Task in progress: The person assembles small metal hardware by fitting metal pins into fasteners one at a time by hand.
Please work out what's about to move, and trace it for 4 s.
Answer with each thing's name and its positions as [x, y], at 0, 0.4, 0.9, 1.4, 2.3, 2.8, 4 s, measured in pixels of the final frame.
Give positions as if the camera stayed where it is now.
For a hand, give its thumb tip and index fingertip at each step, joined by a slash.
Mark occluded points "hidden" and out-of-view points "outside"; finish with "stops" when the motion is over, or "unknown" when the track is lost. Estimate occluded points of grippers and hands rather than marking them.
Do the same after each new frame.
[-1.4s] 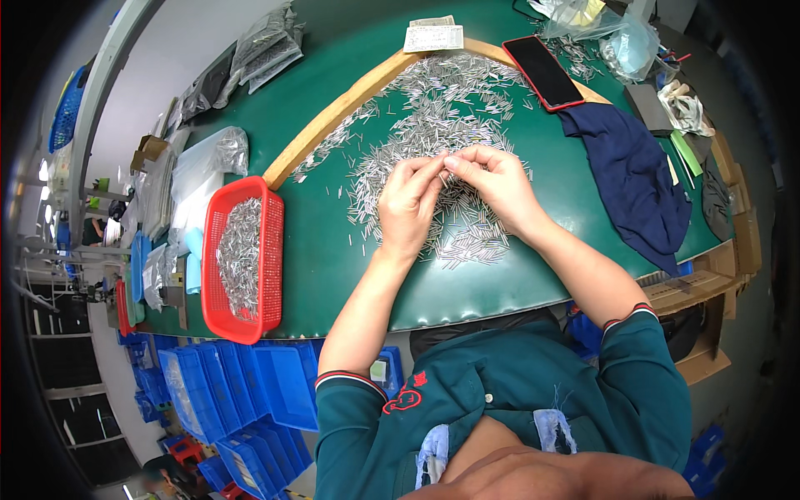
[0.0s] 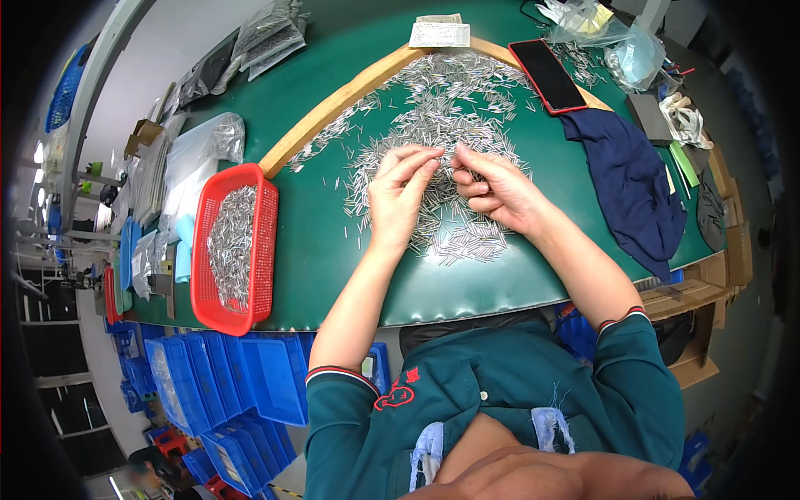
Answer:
left hand: [434, 165]/[437, 150] [443, 170]/[443, 147] [435, 162]/[433, 137] [437, 167]/[424, 131] [452, 176]/[424, 123] [424, 189]/[414, 165] [437, 166]/[442, 152]
right hand: [462, 143]/[460, 165] [464, 146]/[462, 159] [466, 142]/[459, 164] [457, 159]/[465, 170] [452, 160]/[450, 175] [465, 147]/[456, 161] [455, 157]/[442, 159]

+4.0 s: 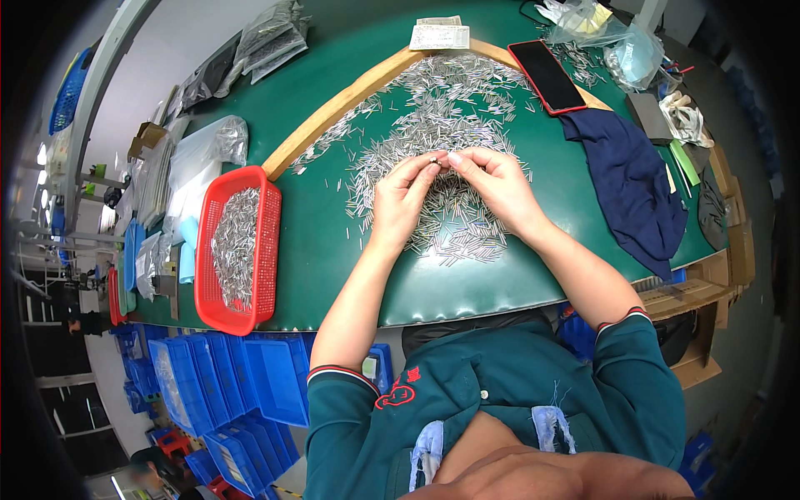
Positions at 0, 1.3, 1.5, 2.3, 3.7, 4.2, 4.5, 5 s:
handful of small metal fasteners: hidden [488, 173] [480, 175] hidden [475, 189] [458, 175] [465, 167] [237, 171]
left hand: [437, 167]/[442, 153] [427, 173]/[425, 166] [423, 168]/[420, 162] [440, 164]/[441, 149] [438, 173]/[432, 161] [446, 161]/[436, 144] [422, 178]/[411, 157] [386, 250]/[383, 245]
right hand: [454, 158]/[441, 161] [477, 139]/[473, 150] [466, 141]/[465, 163] [457, 153]/[449, 162] [442, 157]/[440, 165] [442, 137]/[432, 159] [447, 137]/[439, 148] [211, 146]/[220, 164]

